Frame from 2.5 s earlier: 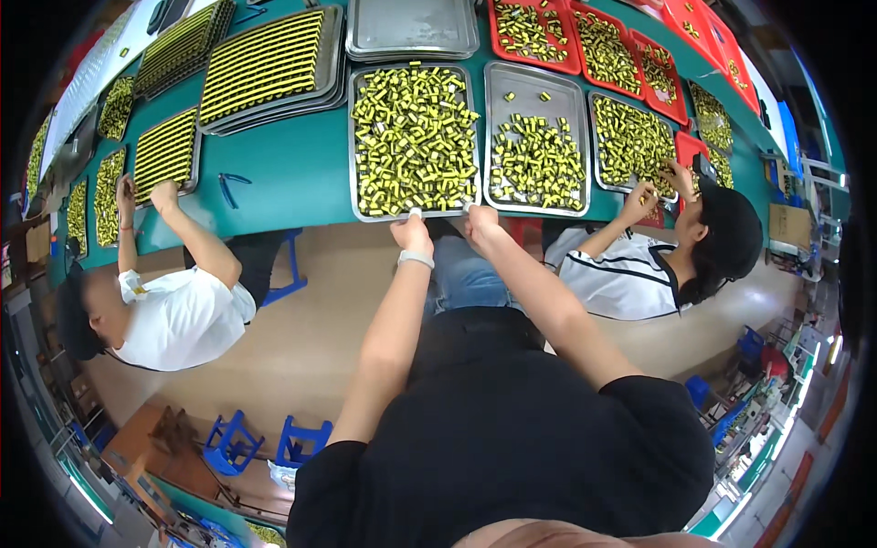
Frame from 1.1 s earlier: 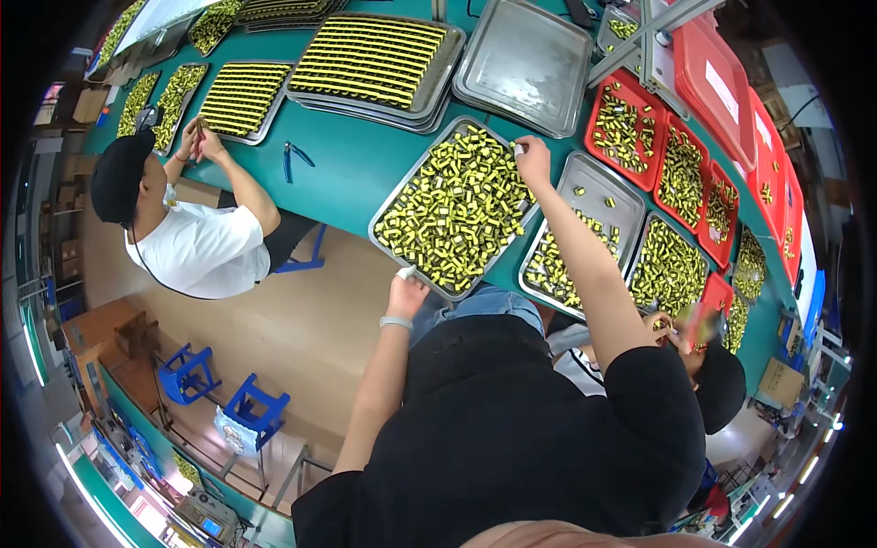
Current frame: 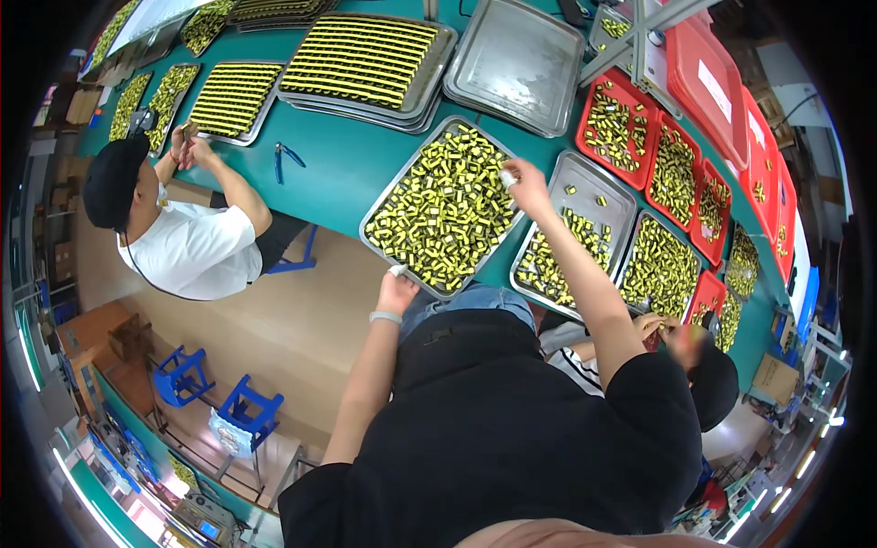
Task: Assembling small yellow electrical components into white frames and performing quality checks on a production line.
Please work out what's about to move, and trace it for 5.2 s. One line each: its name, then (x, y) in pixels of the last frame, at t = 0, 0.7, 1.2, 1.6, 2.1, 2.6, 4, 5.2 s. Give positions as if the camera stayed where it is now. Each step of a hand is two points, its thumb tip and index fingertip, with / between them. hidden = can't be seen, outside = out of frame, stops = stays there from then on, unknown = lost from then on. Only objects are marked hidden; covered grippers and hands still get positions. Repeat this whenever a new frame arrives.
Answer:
metal tray full of yellow components: (444, 208) (428, 232) (346, 271) (370, 234) (428, 251) (447, 254) (467, 109) (673, 51)
blue stool with cartoon cushion: (241, 423) (241, 423) (241, 423) (241, 423) (241, 423) (241, 423) (241, 423) (621, 64)
left hand: (403, 264)/(409, 257) (352, 269)/(365, 257) (293, 299)/(300, 288) (304, 276)/(315, 264) (356, 285)/(367, 274) (383, 289)/(393, 273) (370, 168)/(379, 163) (636, 77)/(627, 63)
right hand: (505, 177)/(504, 164) (488, 165)/(490, 166) (413, 200)/(414, 203) (451, 167)/(448, 171) (508, 185)/(507, 193) (518, 185)/(513, 192) (521, 122)/(518, 125) (645, 93)/(643, 98)

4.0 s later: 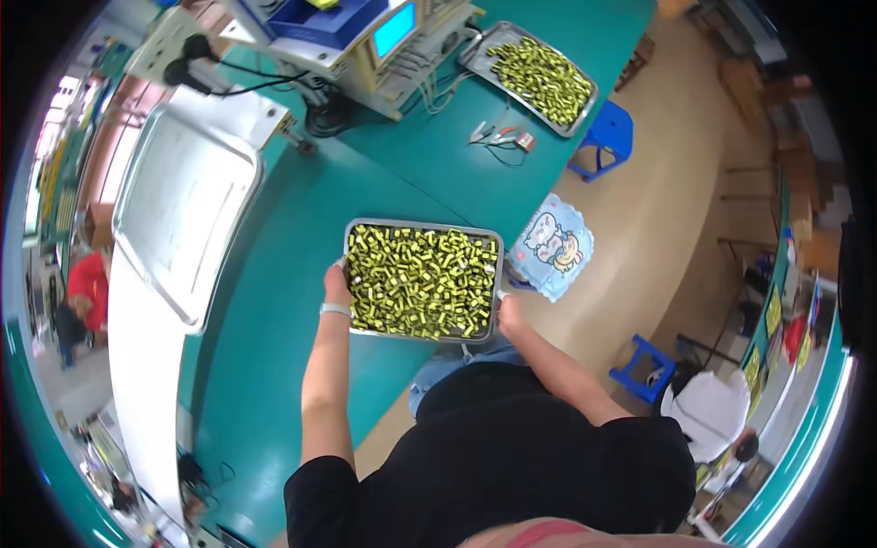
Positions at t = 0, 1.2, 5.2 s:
metal tray full of yellow components: (422, 281) (596, 313) (409, 253)
blue stool with cartoon cushion: (550, 247) (628, 270) hidden
left hand: (330, 255)/(341, 252) (619, 308)/(619, 295) (657, 340)/(663, 353)
right hand: (483, 287)/(479, 288) (627, 307)/(623, 309) (757, 200)/(760, 205)

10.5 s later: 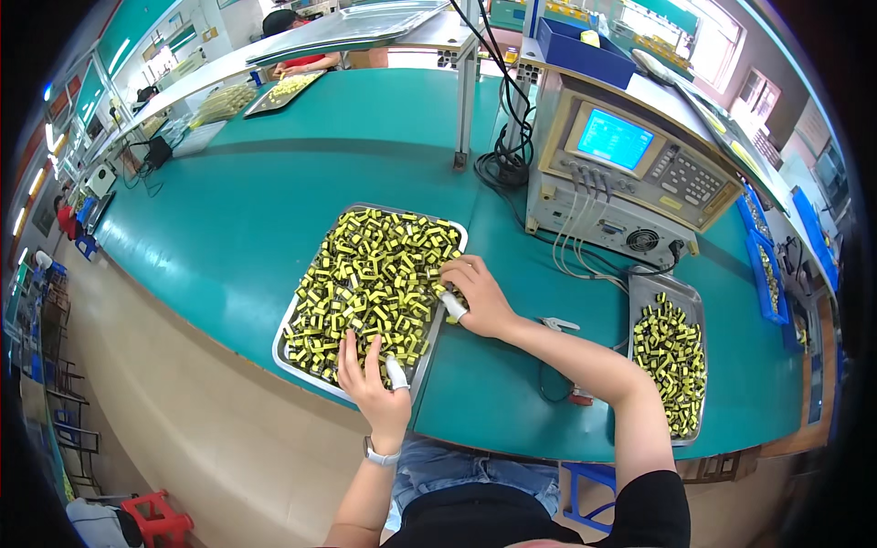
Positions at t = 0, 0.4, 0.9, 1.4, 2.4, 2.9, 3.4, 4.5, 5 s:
handful of yellow components: (454, 295) (478, 302) (478, 302) (478, 302) (478, 302) (454, 311) (483, 323) (492, 363) (525, 368)
right hand: (446, 297)/(444, 278) (424, 236)/(418, 202) (441, 247)/(430, 231) (472, 267)/(469, 253) (450, 273)/(448, 241) (450, 302)/(446, 282) (485, 280)/(484, 262) (483, 353)/(474, 332) (529, 365)/(517, 342)

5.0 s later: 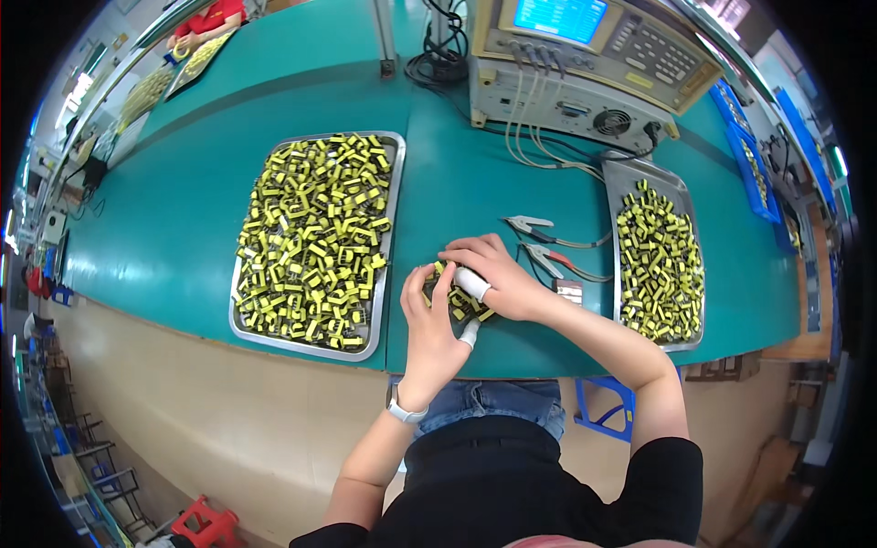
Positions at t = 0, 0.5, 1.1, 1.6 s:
handful of yellow components: (459, 295) (512, 282) (530, 280) (570, 259)
single yellow component: hidden hidden (617, 300) (649, 273)
left hand: (466, 323)/(452, 266) (508, 322)/(522, 280) (539, 321)/(563, 300) (583, 305)/(596, 293)
right hand: (469, 288)/(445, 257) (557, 305)/(549, 283) (616, 308)/(621, 291) (649, 277)/(647, 261)

